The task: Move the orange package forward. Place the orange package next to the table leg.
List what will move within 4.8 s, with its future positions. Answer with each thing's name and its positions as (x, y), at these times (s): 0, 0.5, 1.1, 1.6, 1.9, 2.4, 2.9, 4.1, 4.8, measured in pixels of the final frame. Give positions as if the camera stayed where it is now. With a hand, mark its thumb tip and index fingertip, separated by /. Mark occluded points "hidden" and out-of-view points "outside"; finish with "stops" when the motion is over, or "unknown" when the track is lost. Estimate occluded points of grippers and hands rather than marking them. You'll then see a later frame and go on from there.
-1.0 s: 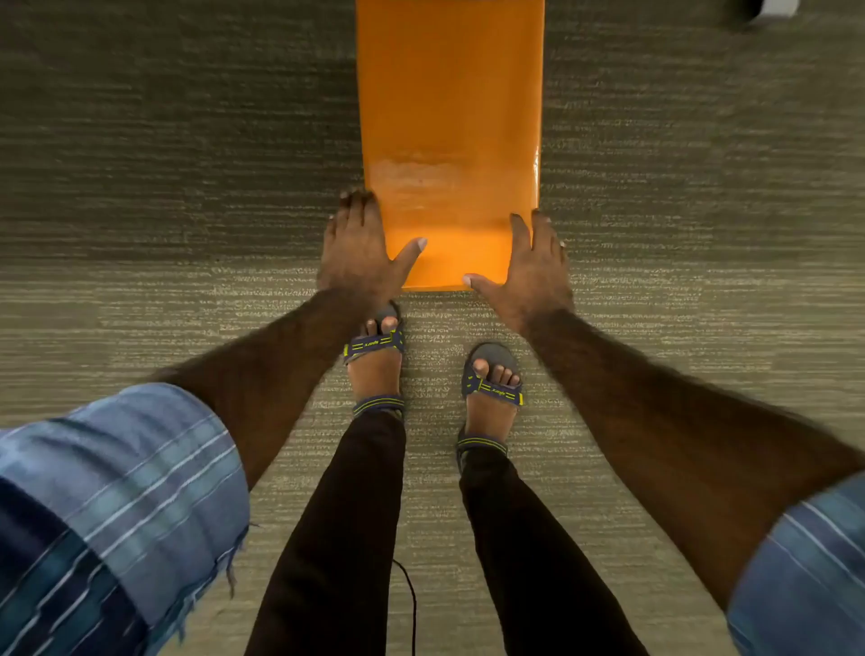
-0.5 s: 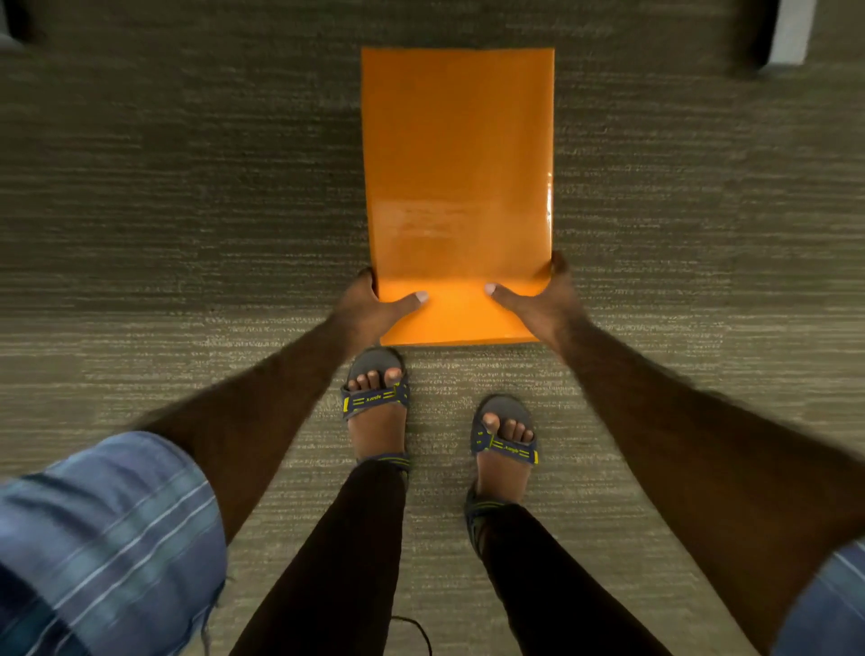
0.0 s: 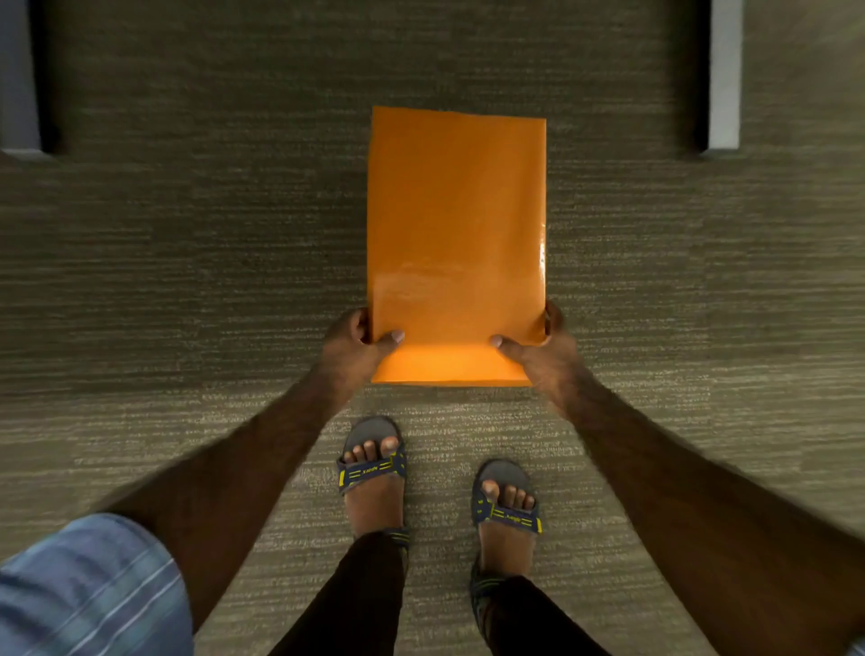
orange package: (457, 248) (460, 147) (481, 117) (483, 114) (483, 107) (483, 100) (485, 112) (654, 36) (674, 45)
left hand: (401, 333)/(380, 317) (403, 227)/(393, 219) (425, 177)/(416, 172) (436, 194)/(403, 190) (428, 197)/(373, 188) (425, 205)/(377, 211) (453, 207)/(422, 221) (620, 104)/(585, 123) (645, 101)/(603, 112)
right hand: (490, 339)/(535, 301) (509, 239)/(546, 196) (536, 186)/(573, 142) (533, 201)/(569, 168) (515, 208)/(572, 178) (501, 212)/(564, 201) (512, 203)/(566, 197) (705, 97)/(728, 98) (716, 103)/(746, 99)

